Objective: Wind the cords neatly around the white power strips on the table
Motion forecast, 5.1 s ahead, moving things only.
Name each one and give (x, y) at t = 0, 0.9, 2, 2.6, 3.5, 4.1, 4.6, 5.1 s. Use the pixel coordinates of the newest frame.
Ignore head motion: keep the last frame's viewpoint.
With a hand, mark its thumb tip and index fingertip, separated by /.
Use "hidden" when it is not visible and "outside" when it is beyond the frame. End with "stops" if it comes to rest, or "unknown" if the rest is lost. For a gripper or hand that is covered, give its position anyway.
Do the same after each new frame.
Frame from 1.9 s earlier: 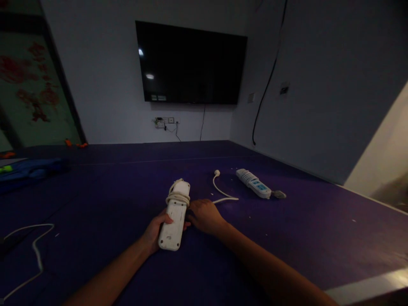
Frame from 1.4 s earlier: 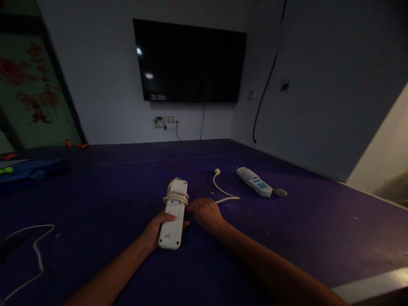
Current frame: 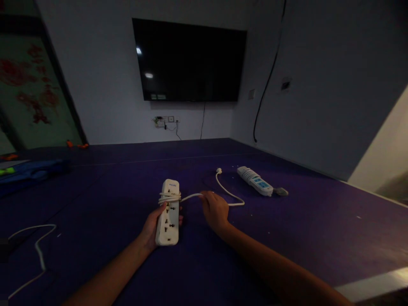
white power strip with white cord: (169, 212) (174, 219) (172, 220) (167, 216) (174, 215) (170, 215) (168, 215) (171, 212)
left hand: (169, 203)/(179, 205) (173, 216)/(186, 212) (170, 210)/(185, 207) (162, 201)/(175, 202) (173, 209)/(180, 207) (164, 200)/(177, 208) (168, 205)/(178, 205) (167, 204)/(181, 206)
right hand: (201, 195)/(199, 197) (206, 191)/(214, 202) (194, 208)/(193, 211) (190, 206)/(192, 209) (195, 202)/(194, 205) (192, 206)/(193, 210) (192, 205)/(193, 209) (200, 196)/(199, 200)

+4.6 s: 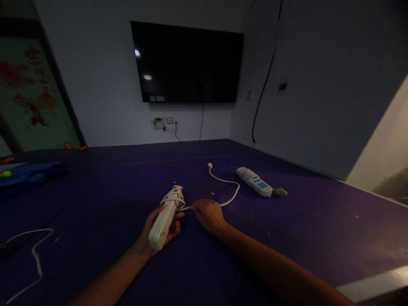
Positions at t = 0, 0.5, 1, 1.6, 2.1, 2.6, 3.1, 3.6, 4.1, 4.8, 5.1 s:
white power strip with white cord: (167, 217) (171, 214) (175, 210) (171, 212) (167, 209) (169, 212) (171, 208) (170, 209) (162, 210) (170, 214) (168, 215)
left hand: (167, 207)/(177, 207) (166, 206)/(180, 208) (170, 207)/(181, 205) (171, 207)/(179, 205) (166, 205)/(175, 202) (168, 208)/(177, 206) (167, 207)/(173, 203) (173, 215)/(172, 201) (161, 211)/(163, 198) (167, 214)/(178, 211) (165, 210)/(174, 207)
right hand: (191, 207)/(192, 210) (200, 197)/(198, 202) (203, 195)/(201, 199) (198, 200)/(198, 204) (199, 205)/(189, 199) (194, 204)/(192, 205) (198, 199)/(195, 198) (200, 198)/(196, 196) (198, 200)/(194, 199) (196, 206)/(188, 197) (194, 204)/(191, 205)

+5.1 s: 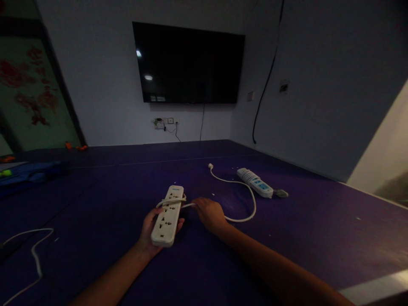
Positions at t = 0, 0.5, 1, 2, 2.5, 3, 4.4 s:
white power strip with white cord: (169, 216) (176, 210) (179, 213) (167, 210) (172, 211) (173, 212) (178, 207)
left hand: (165, 211)/(175, 207) (172, 210)/(177, 206) (174, 213)/(174, 204) (163, 207)/(175, 203) (175, 216)/(178, 206) (173, 223)/(183, 207) (169, 211)/(182, 203)
right hand: (194, 205)/(191, 206) (202, 197)/(199, 196) (200, 198)/(197, 195) (205, 196)/(201, 194) (213, 190)/(209, 186) (205, 198)/(201, 184) (202, 196)/(198, 196)

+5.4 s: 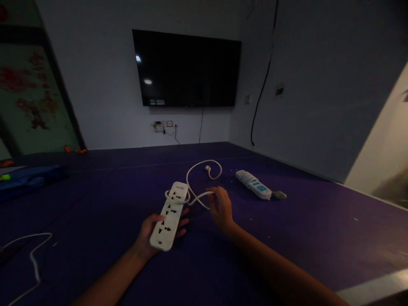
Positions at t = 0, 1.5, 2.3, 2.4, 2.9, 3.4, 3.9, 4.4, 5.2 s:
white power strip with white cord: (171, 216) (173, 224) (172, 225) (173, 230) (164, 212) (163, 213) (163, 211) (175, 230) (148, 220)
left hand: (165, 220)/(180, 206) (169, 226)/(187, 223) (168, 221)/(184, 215) (168, 222)/(185, 218) (164, 211)/(166, 202) (163, 209)/(167, 202) (164, 211)/(168, 202) (173, 233)/(185, 222) (142, 222)/(154, 203)
right hand: (209, 195)/(206, 193) (201, 204)/(193, 195) (203, 195)/(205, 199) (206, 191)/(209, 195) (211, 187)/(212, 191) (207, 191)/(209, 194) (208, 194)/(207, 193) (223, 182)/(221, 184) (236, 181)/(230, 179)

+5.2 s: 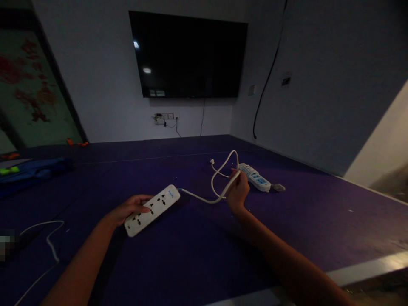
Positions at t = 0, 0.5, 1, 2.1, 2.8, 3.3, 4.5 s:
white power strip with white cord: (153, 210) (155, 212) (156, 203) (144, 199) (142, 201) stops
left hand: (147, 211)/(157, 194) (156, 213)/(158, 203) (160, 212)/(159, 197) (150, 201)/(148, 190) (230, 203)/(221, 193) (189, 138)/(190, 146) (193, 168)/(188, 157)
right hand: (236, 174)/(231, 172) (237, 174)/(232, 171) (233, 176)/(228, 173) (201, 196)/(196, 192) (192, 217)/(188, 210) (206, 184)/(211, 172) (192, 135)/(192, 120)

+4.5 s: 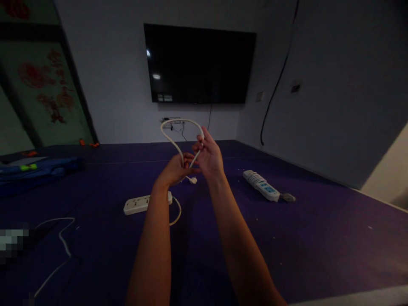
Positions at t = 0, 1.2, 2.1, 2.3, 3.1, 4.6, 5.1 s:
white power strip with white cord: (147, 203) (150, 202) (223, 184) (225, 184) (231, 181) (223, 200) (230, 209)
left hand: (201, 172)/(196, 161) (76, 151)/(89, 155) (128, 142)/(135, 149) (132, 143)/(136, 151) (171, 171)/(166, 172) (199, 155)/(196, 161) (204, 165)/(200, 169)
right hand: (201, 140)/(201, 126) (171, 201)/(169, 198) (251, 153)/(247, 164) (261, 155)/(252, 163) (256, 135)/(242, 136) unknown

